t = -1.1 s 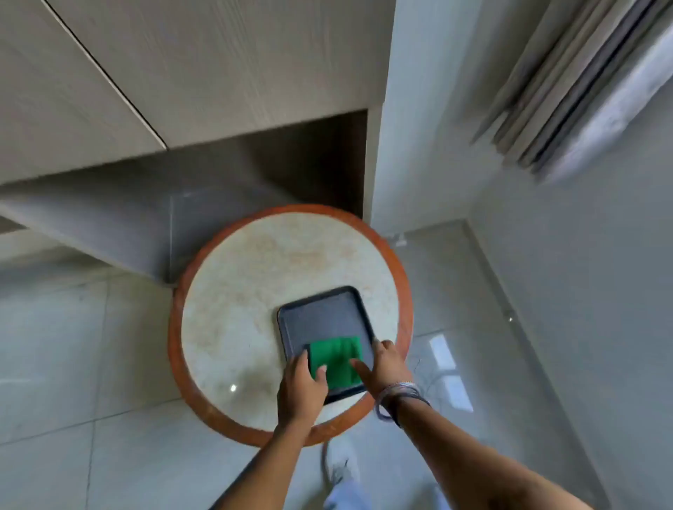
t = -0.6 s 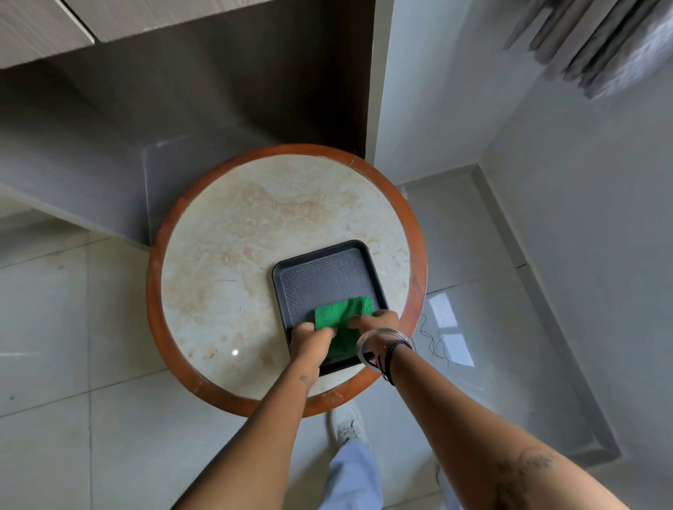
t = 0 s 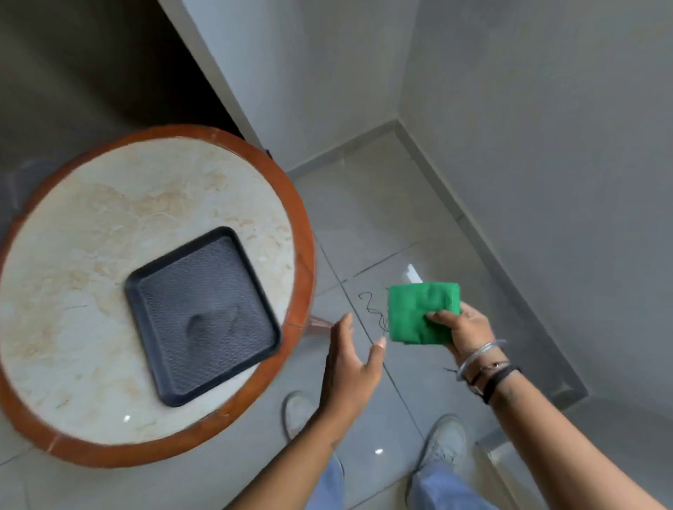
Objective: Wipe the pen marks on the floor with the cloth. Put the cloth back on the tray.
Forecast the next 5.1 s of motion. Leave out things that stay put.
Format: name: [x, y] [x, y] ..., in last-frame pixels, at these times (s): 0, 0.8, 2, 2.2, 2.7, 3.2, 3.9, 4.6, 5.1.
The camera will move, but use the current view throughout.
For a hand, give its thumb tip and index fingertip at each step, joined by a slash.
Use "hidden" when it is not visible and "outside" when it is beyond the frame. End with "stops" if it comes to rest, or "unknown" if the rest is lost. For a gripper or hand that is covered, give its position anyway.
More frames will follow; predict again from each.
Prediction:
green cloth: [424, 312] [399, 323] [383, 324] [401, 310] [389, 282] [379, 280] [382, 315] [417, 336] [395, 393]
left hand: [384, 347]/[353, 320] [382, 366]/[363, 319] [385, 382]/[361, 336] [385, 382]/[360, 339] [386, 383]/[360, 348] [386, 381]/[360, 345] [385, 381]/[359, 341] [363, 389]/[358, 353] [375, 365]/[385, 367]
right hand: [431, 320]/[431, 306] [383, 343]/[394, 317] [384, 356]/[381, 325] [387, 324]/[397, 299] [376, 304]/[384, 276] [362, 306]/[369, 281] [376, 335]/[377, 310] [408, 354]/[416, 343] [423, 379]/[393, 374]

